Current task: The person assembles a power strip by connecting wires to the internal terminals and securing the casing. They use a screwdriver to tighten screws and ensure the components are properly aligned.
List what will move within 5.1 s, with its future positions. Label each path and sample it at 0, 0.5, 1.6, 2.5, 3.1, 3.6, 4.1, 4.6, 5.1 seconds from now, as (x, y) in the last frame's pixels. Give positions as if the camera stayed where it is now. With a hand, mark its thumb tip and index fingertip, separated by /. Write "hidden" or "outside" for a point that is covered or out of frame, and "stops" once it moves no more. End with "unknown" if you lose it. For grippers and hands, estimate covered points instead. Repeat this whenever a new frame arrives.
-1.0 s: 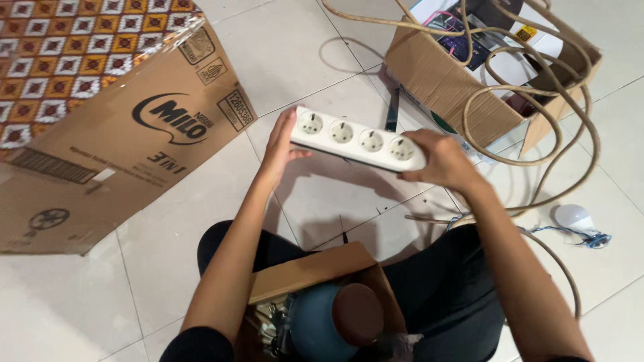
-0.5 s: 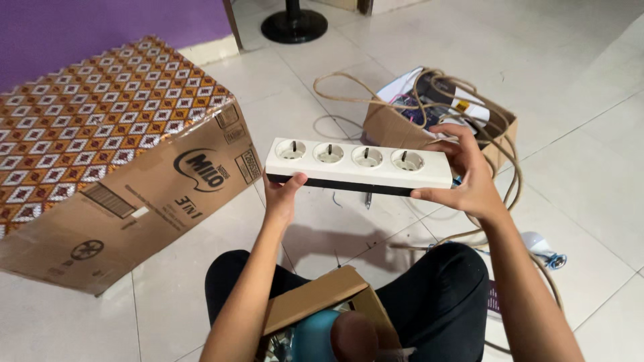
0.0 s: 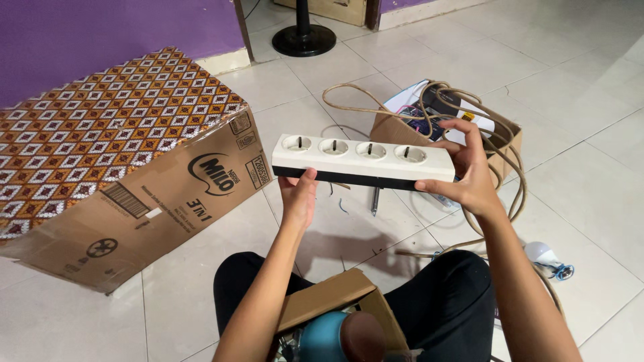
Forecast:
white and black four-socket power strip: (362, 162) (362, 170) (434, 173) (449, 181) (444, 171) (423, 168) (376, 142) (317, 175) (296, 176)
long beige power cable: (518, 191) (518, 191) (518, 191) (518, 191) (518, 191) (518, 191) (518, 191) (518, 191) (460, 220)
left hand: (313, 173)/(296, 149) (358, 175)/(328, 163) (378, 197)/(370, 172) (387, 209)/(372, 176) (388, 207)/(378, 183) (395, 210)/(388, 194) (371, 185)/(374, 177) (312, 170)/(324, 155) (257, 184)/(300, 163)
right hand: (418, 188)/(444, 126) (359, 193)/(373, 156) (509, 161)/(503, 140) (536, 180)/(523, 158) (528, 159)/(513, 152) (475, 114)/(475, 115) (397, 214)/(365, 203) (382, 194)/(390, 165) (390, 203)/(391, 199)

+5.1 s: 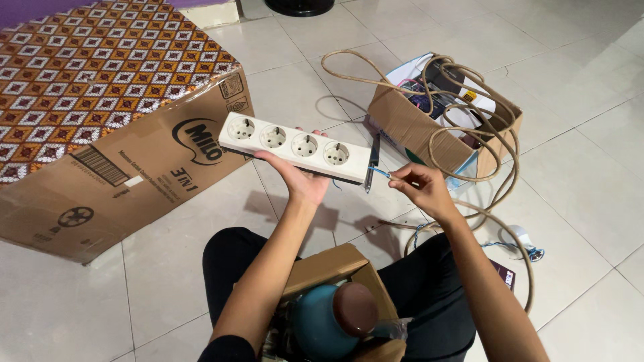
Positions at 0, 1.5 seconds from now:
long beige power cable: (463, 204) (447, 202)
right hand: (393, 184)/(393, 179) (454, 127)/(438, 173)

